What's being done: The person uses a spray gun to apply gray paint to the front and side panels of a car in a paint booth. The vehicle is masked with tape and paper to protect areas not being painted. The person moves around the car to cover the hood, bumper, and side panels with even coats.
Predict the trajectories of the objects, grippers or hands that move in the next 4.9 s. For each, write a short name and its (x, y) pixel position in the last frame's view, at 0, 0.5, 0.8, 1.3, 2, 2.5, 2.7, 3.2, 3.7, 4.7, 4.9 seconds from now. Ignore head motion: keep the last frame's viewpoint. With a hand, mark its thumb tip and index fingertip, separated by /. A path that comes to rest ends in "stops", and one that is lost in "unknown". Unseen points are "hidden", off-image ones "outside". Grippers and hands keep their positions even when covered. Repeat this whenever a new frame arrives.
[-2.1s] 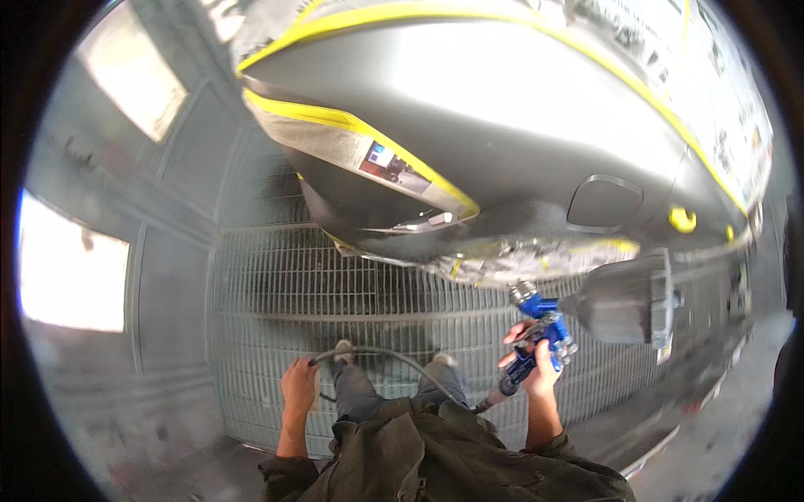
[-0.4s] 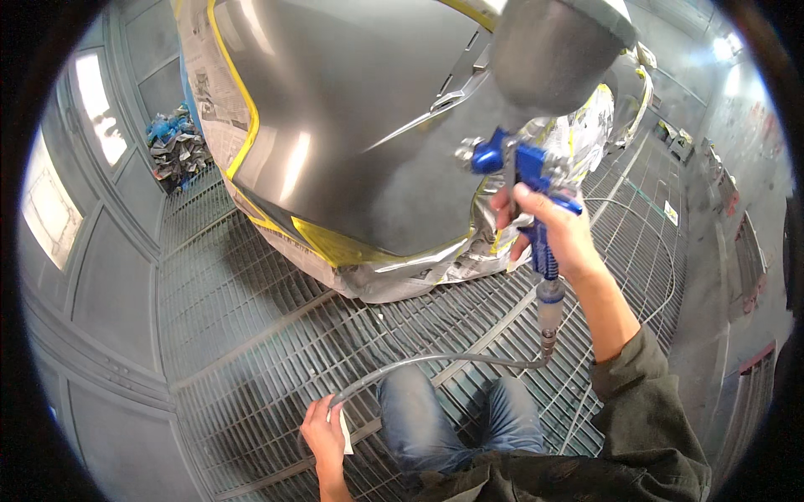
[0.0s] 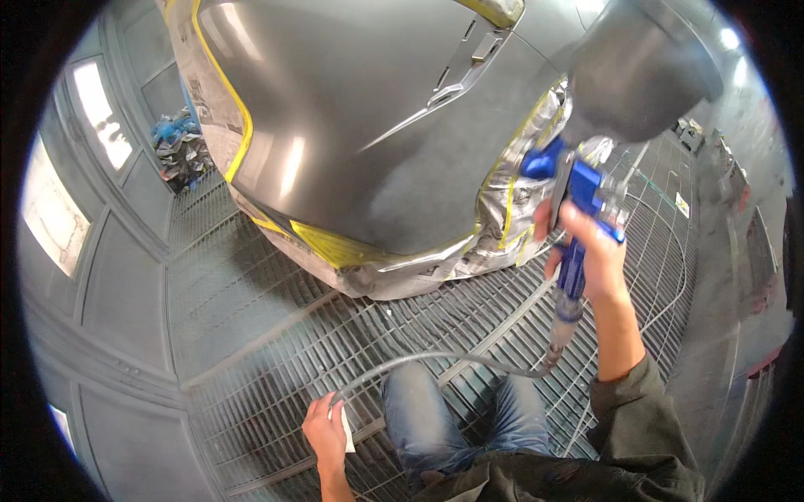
blue spray gun with gray cup: (580, 176) (545, 315) (530, 320) (499, 348) (519, 359) (474, 386) (424, 412) (349, 404) (405, 416) (391, 422) (391, 424)
gray air hose: (427, 355) (401, 403) (392, 400) (402, 438) (408, 427) (386, 421) (379, 430) (381, 463) outside (389, 485) (391, 487)
small cream cloth: (348, 433) (336, 459) (336, 462) (353, 484) (348, 473) (344, 465) (331, 486) outside (473, 487) (477, 493) (477, 494)
left hand: (339, 403)/(331, 395) (329, 428)/(322, 419) (327, 433)/(321, 425) (346, 451)/(339, 444) (356, 442)/(348, 435) (335, 440)/(325, 434) (316, 459)/(305, 453) outside/(308, 498) (491, 453)/(482, 437) (502, 459)/(490, 442) (502, 461)/(493, 439)
right hand: (566, 210)/(544, 201) (534, 342)/(521, 328) (515, 343)/(509, 329) (527, 363)/(527, 340) (547, 378)/(542, 351) (477, 420)/(456, 406) (437, 440)/(400, 421) (373, 438)/(359, 428) (426, 458)/(391, 434) (457, 459)/(482, 436) (454, 465)/(444, 433)

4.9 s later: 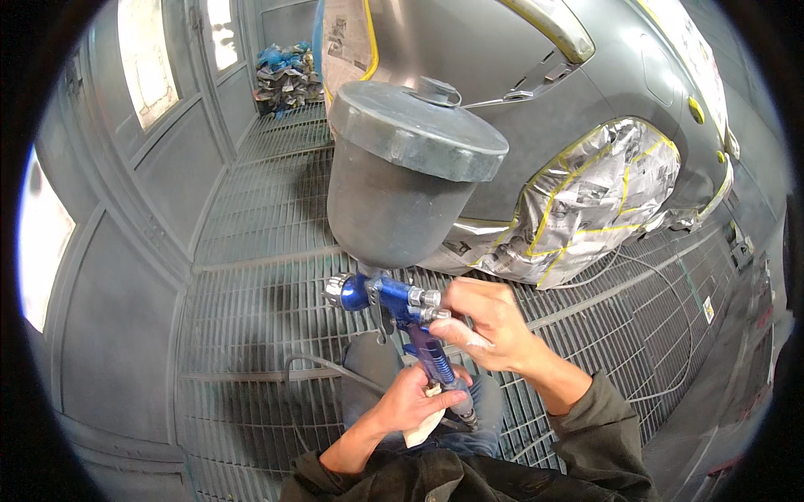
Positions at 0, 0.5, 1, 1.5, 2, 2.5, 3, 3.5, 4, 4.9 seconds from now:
blue spray gun with gray cup: (389, 294) (400, 269) (416, 258) (467, 279) (560, 307) (460, 285) (536, 295) (583, 250) (615, 212) (476, 290)
gray air hose: (352, 375) (318, 378) (318, 378) (390, 406) (395, 354) (353, 335) (389, 335) (392, 324) (391, 311) (363, 321)
small cream cloth: (422, 423) (413, 415) (421, 418) (379, 415) (284, 397) (261, 387) (286, 368) (272, 338) (272, 323) (282, 377)
left hand: (460, 397)/(461, 373) (444, 384)/(435, 360) (449, 381)/(446, 370) (423, 396)/(416, 362) (296, 373)/(289, 364) (262, 359)/(254, 352) (292, 340)/(283, 333) (274, 305)/(272, 297) (278, 287)/(267, 282) (287, 345)/(277, 335)
right hand: (425, 336)/(431, 303) (397, 306)/(380, 301) (412, 300)/(389, 303) (454, 319)/(434, 292) (538, 323)/(541, 316) (448, 298)/(445, 290) (525, 303)/(518, 300) (577, 255)/(567, 254) (615, 215)/(602, 213) (462, 300)/(462, 293)

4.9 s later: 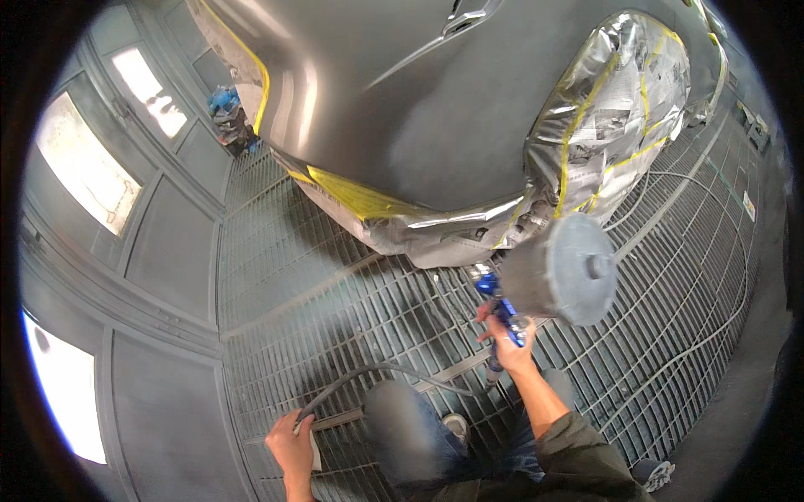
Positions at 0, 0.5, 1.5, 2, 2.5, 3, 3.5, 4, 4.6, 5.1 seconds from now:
blue spray gun with gray cup: (502, 299) (555, 274) (600, 219) (539, 192) (598, 169) (669, 134) (616, 89) (710, 101) (710, 66) (713, 139)
gray air hose: (383, 366) (410, 359) (412, 345) (395, 357) (418, 337) (455, 324) (446, 332) (504, 288) (508, 286) (509, 267)
small cream cloth: (315, 453) (331, 449) (317, 435) (293, 440) (305, 423) (319, 418) (310, 412) (349, 398) (344, 389) (363, 355)
left hand: (309, 420)/(296, 413) (327, 416)/(315, 410) (311, 401)/(299, 393) (280, 406)/(270, 401) (296, 388)/(284, 381) (314, 382)/(300, 376) (298, 381)/(299, 366) (345, 364)/(345, 351) (342, 364)/(336, 352) (368, 325)/(364, 316)
right hand: (488, 318)/(486, 308) (537, 293)/(533, 294) (581, 249)/(576, 252) (522, 237)/(513, 236) (581, 215)/(571, 214) (657, 165)/(648, 174) (628, 150)/(600, 139) (703, 125)/(692, 130) (706, 85)/(693, 88) (701, 158)/(689, 140)

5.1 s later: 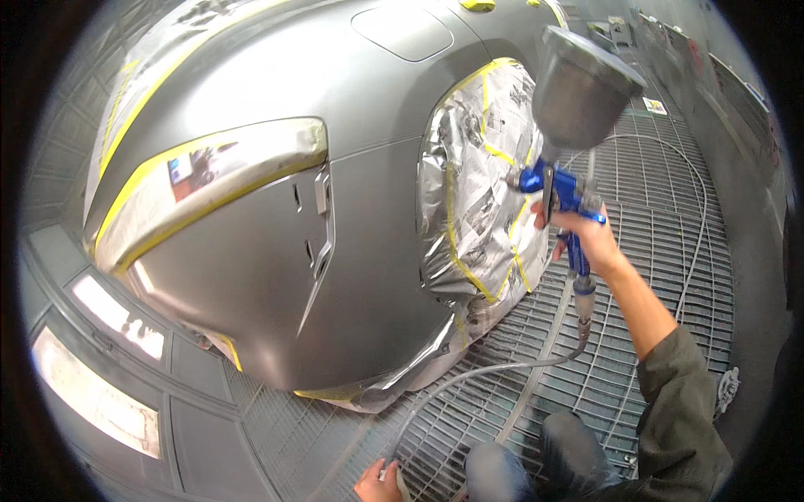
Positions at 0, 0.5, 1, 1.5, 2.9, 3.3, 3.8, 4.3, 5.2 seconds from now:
blue spray gun with gray cup: (560, 183) (530, 209) (564, 109) (567, 59) outside (454, 34) outside outside outside
gray air hose: (471, 374) (482, 392) (547, 292) (564, 234) (566, 204) (540, 329) (577, 234) (563, 192) (581, 138)
small cream cloth: (402, 484) (444, 473) (511, 445) (612, 377) (648, 418) outside (609, 469) (656, 398) (681, 268)
left hand: (394, 465)/(389, 460) outside/(417, 496) (535, 421)/(519, 424) (582, 341)/(558, 358) (606, 371)/(580, 391) outside (565, 428)/(534, 446) (605, 358)/(573, 375) (619, 239)/(597, 262)
right hand: (556, 216)/(540, 205) (539, 232)/(520, 227) (569, 121)/(560, 122) (576, 73)/(570, 75) (559, 11)/(556, 15) (490, 35)/(455, 50) outside/(510, 2) (537, 6)/(527, 11) outside

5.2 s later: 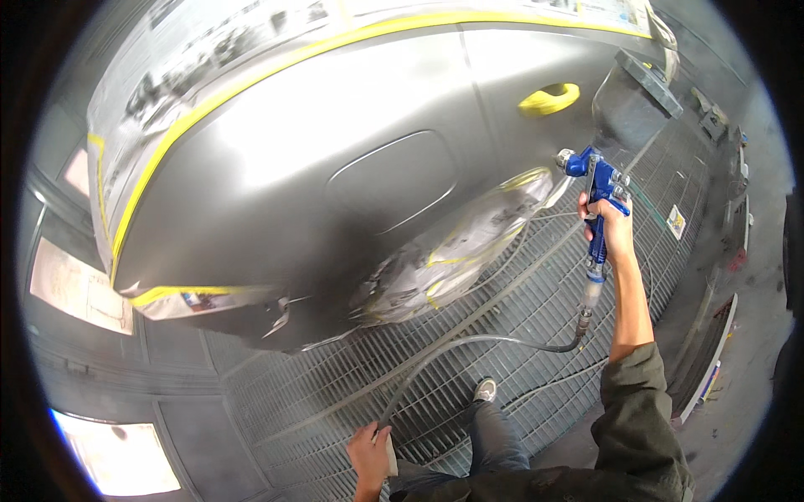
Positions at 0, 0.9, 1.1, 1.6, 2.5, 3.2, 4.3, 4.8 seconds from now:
blue spray gun with gray cup: (599, 171) (669, 211) (679, 191) (669, 162) (611, 177) (577, 189) (635, 172) (619, 177)
gray air hose: (465, 340) (539, 347) (560, 332) (600, 280) (543, 297) (548, 302) (577, 243) (556, 263)
small cream cloth: (391, 457) hidden hidden hidden (564, 388) hidden (569, 291) (554, 324)
left hand: (386, 429)/(376, 426) (457, 379)/(447, 379) (479, 359)/(469, 360) (562, 318)/(553, 316) (539, 381)/(535, 379) (527, 378)/(520, 375) (558, 281)/(557, 275) (542, 315)/(540, 313)
right hand: (592, 206)/(583, 197) (668, 222)/(653, 221) (681, 200)/(665, 202) (672, 173)/(666, 175) (613, 196)/(607, 195) (596, 207)/(573, 193) (634, 187)/(627, 180) (617, 194)/(611, 186)

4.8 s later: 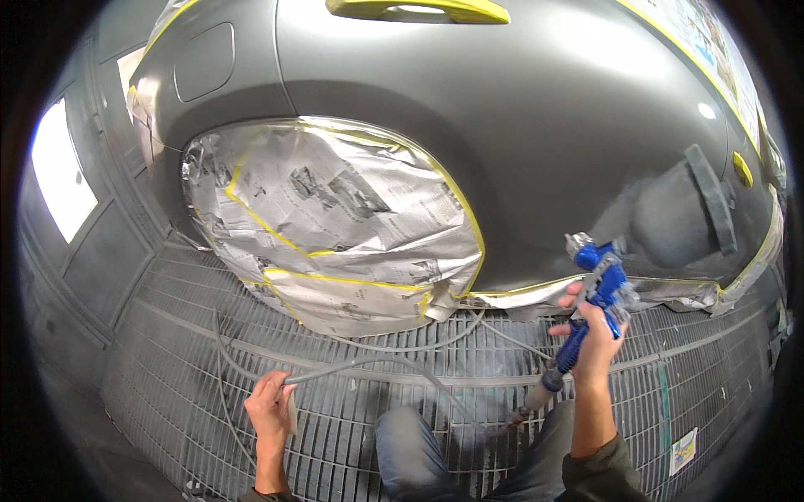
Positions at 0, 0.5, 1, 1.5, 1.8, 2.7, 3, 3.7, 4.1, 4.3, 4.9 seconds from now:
blue spray gun with gray cup: (608, 269) (377, 150) (549, 332) (550, 365) (579, 340) (605, 333) (645, 329) (646, 352) (654, 349) (687, 337) (696, 324)
gray air hose: (396, 359) (281, 323) (353, 363) (427, 395) (477, 379) (544, 376) (569, 376) (590, 359) (587, 357) (574, 369) (541, 399)
small cream cloth: (293, 413) (201, 408) (262, 413) (334, 426) (377, 433) (485, 438) (508, 435) (615, 380) (612, 374) hidden hidden
left hand: (292, 385)/(284, 374) (179, 376)/(173, 367) (254, 383)/(249, 372) (337, 403)/(337, 390) (398, 412)/(397, 402) (487, 409)/(489, 401) (515, 409)/(513, 400) (649, 373)/(641, 370) (646, 382)/(641, 370) (603, 429)/(604, 414) (463, 410)/(463, 403)
right hand: (584, 304)/(582, 281) (359, 195)/(345, 178) (522, 353)/(530, 330) (535, 382)/(531, 370) (562, 359)/(559, 347) (596, 348)/(596, 344) (635, 342)/(634, 338) (635, 363)/(651, 345) (647, 357)/(657, 344) (681, 343)/(677, 334) (687, 329)/(685, 330)

